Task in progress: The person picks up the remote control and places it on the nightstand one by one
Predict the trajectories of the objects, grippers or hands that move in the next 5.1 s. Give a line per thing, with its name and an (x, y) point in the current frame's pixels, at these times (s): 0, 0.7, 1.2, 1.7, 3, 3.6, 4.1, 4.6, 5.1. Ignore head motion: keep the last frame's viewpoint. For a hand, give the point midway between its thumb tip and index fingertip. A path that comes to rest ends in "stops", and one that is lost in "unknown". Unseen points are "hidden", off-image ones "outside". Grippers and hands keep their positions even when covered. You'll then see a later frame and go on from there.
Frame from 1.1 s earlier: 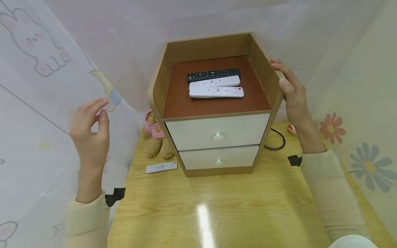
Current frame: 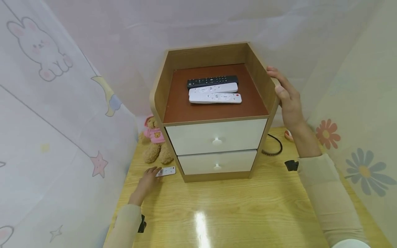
white remote with red button: (162, 172) (162, 172) (163, 174) (161, 176) (146, 131) (133, 113) (127, 95) (133, 78) (155, 72)
left hand: (156, 173) (155, 175) (152, 176) (150, 180) (137, 139) (125, 121) (120, 105) (123, 89) (141, 78)

